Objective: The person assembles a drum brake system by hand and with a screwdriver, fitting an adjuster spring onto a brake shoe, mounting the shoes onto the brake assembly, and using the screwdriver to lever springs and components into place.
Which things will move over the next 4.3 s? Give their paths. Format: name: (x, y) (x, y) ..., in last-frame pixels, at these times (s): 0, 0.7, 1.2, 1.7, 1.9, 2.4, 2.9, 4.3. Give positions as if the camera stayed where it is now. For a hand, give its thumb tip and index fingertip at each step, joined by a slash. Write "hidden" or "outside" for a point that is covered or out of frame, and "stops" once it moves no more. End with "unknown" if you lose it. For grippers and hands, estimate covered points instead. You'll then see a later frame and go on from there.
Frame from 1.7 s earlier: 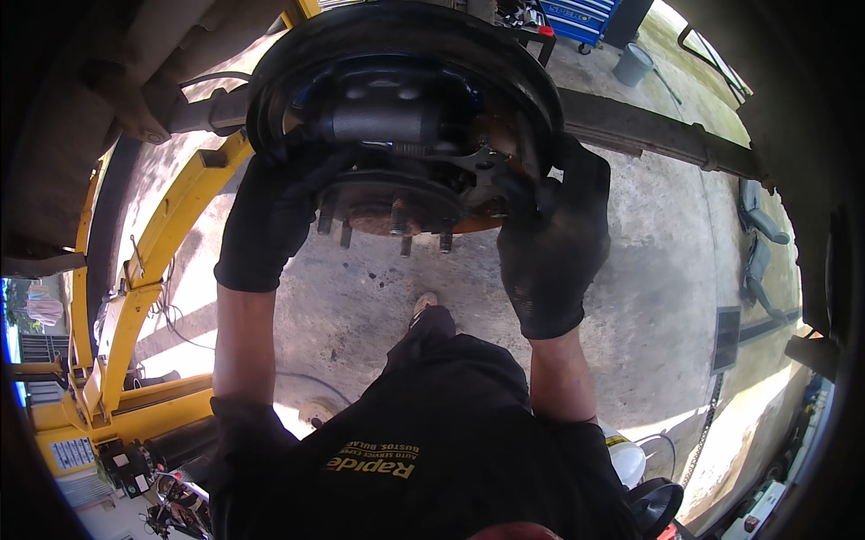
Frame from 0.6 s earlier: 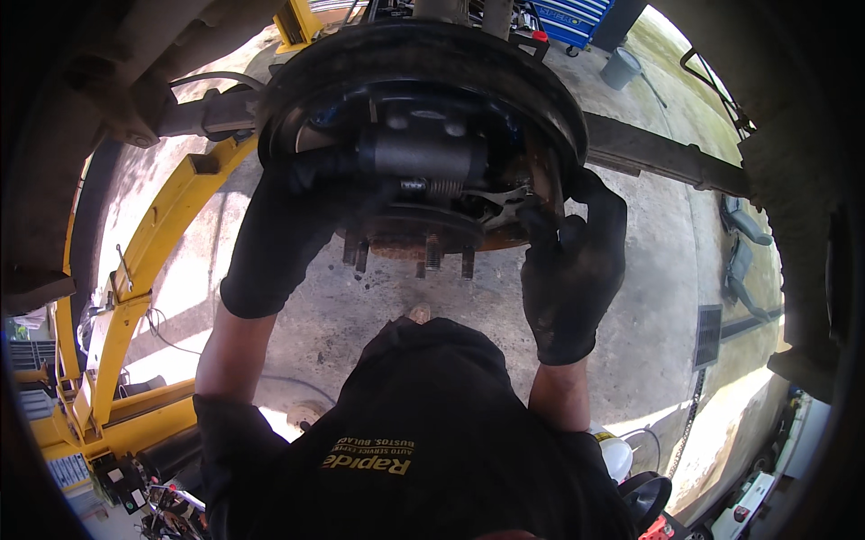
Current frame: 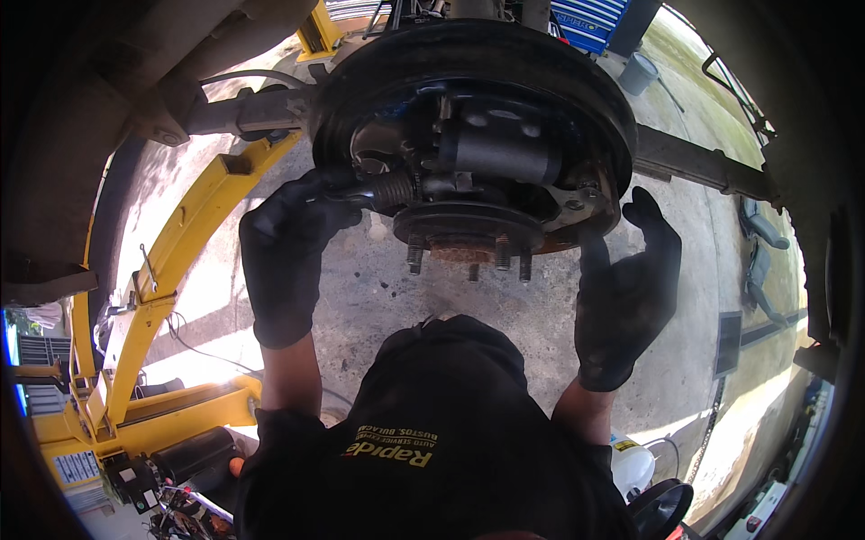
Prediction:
brake adjuster with coil spring: (389, 190) (406, 328) (431, 311) (431, 307) (435, 306) (442, 309) (443, 315) (433, 349)
screwdriver: hidden hidden (504, 356) (496, 369) (495, 373) (504, 379) (494, 380) hidden
left hand: (326, 200)/(334, 177) (366, 336)/(367, 295) (373, 309)/(390, 287) (384, 304)/(394, 277) (417, 320)/(401, 270) (433, 324)/(403, 264) (432, 330)/(396, 265) (429, 329)/(452, 313)
right hand: (587, 237)/(623, 207) (471, 319)/(461, 291) (490, 313)/(482, 296) (488, 312)/(483, 308) (490, 314)/(484, 312) (500, 330)/(488, 320) (494, 337)/(484, 322) (473, 344)/(476, 316)

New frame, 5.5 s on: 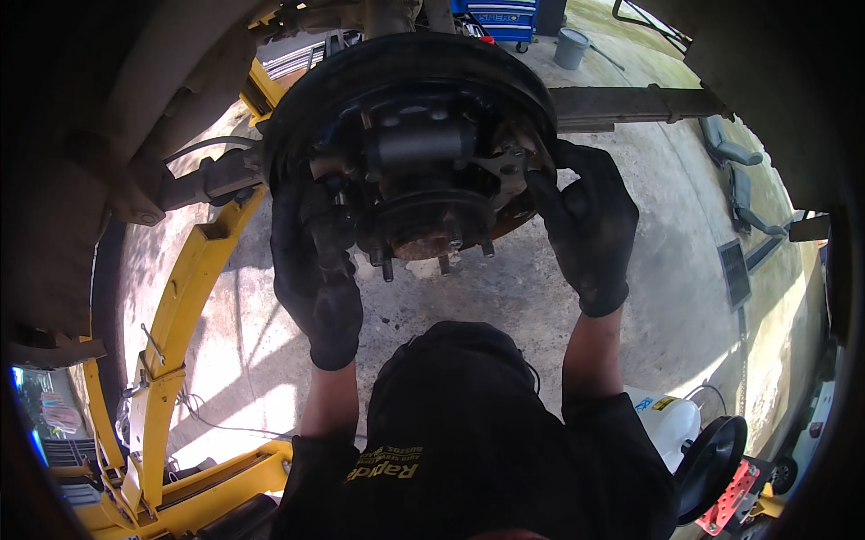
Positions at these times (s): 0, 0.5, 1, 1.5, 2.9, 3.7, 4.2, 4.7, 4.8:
brake adjuster with coil spring: (328, 240) (355, 243) (352, 236) (345, 237) hidden hidden hidden hidden hidden
rusty curved brake shoe: (524, 162) (523, 158) (525, 151) (511, 158) (493, 165) (512, 176) (480, 168) (494, 186) (492, 184)
screwdriver: hidden hidden hidden (619, 180) (590, 245) (596, 249) (580, 242) (586, 253) (587, 255)
left hand: (323, 242)/(287, 185) (381, 237)/(342, 212) (389, 236)/(336, 213) (378, 246)/(321, 221) (444, 237)/(457, 233) (442, 230)/(452, 236) (444, 211)/(451, 223) (452, 230)/(459, 227) (451, 230)/(457, 230)
right hand: (543, 180)/(560, 146) (547, 181)/(553, 139) (546, 187)/(552, 150) (532, 184)/(538, 145) (505, 188)/(516, 163) (528, 185)/(532, 176) (502, 183)/(512, 183) (512, 215)/(532, 188) (510, 215)/(527, 191)

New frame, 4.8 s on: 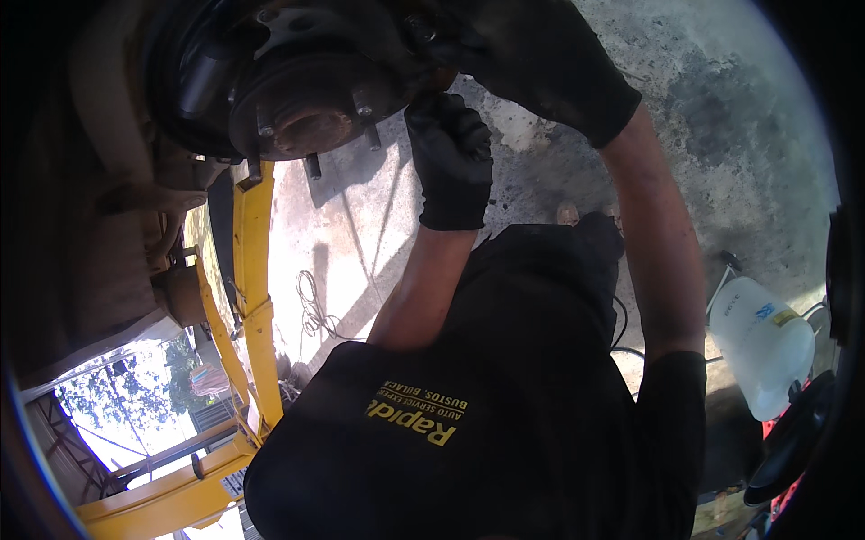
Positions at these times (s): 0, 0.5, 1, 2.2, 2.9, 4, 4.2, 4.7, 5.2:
brake adjuster with coil spring: hidden hidden hidden hidden hidden (629, 309) (635, 365) (571, 405) (357, 315)
rusty curved brake shoe: (378, 30) (379, 28) outside (349, 7) outside (369, 1) stops
screwdriver: (610, 72) (620, 87) hidden hidden hidden hidden hidden (604, 459) (545, 421)
left hand: (427, 94)/(436, 91) (417, 103)/(431, 108) (457, 105)/(455, 82) (448, 119)/(465, 107) (443, 117)/(471, 105) (600, 329)/(643, 272) (626, 392)/(654, 370) (567, 446)/(577, 443) (301, 333)/(284, 284)
right hand: (442, 49)/(454, 11) (436, 52)/(443, 15) outside (399, 18)/outside (406, 12)/outside (629, 355)/(643, 332) (651, 389)/(652, 377) (631, 415)/(614, 410) (434, 319)/(467, 320)

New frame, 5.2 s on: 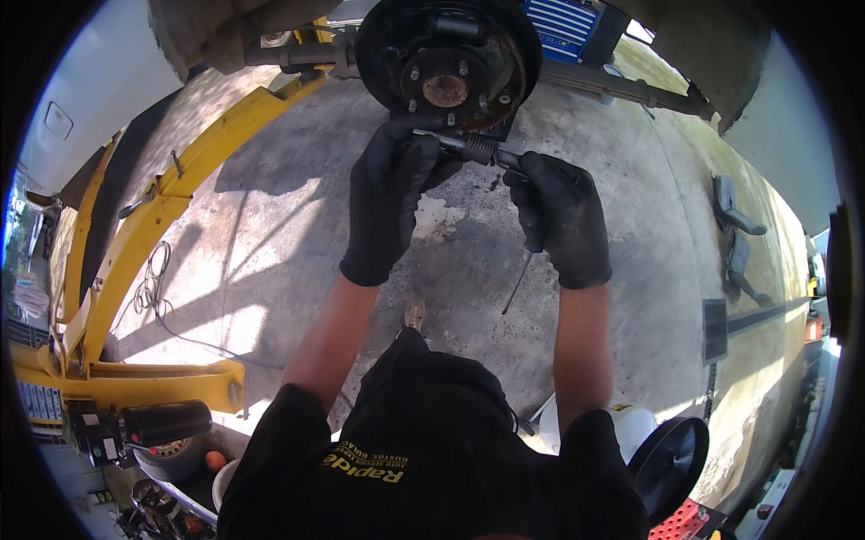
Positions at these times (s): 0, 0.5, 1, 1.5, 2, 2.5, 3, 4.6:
brake adjuster with coil spring: (474, 147) (453, 47) (453, 48) (450, 47) (447, 46) (444, 45) (416, 44) (441, 56)
rusty curved brake shoe: (506, 70) (506, 70) (506, 70) hidden hidden hidden (507, 57) (534, 80)
screwdriver: (527, 263) (493, 133) (477, 130) (473, 132) (476, 132) (484, 148) (485, 150) hidden
left hand: (421, 139)/(425, 116) (419, 44)/(422, 35) (411, 48)/(411, 34) (417, 39)/(418, 24) (412, 39)/(417, 37) (412, 39)/(418, 31) (375, 44)/(382, 34) (401, 59)/(407, 59)
right hand: (532, 152)/(511, 182) (501, 50)/(489, 63) (497, 63)/(492, 61) (500, 53)/(490, 59) (499, 55)/(487, 55) (488, 63)/(494, 57) (489, 78)/(487, 63) (511, 80)/(544, 69)

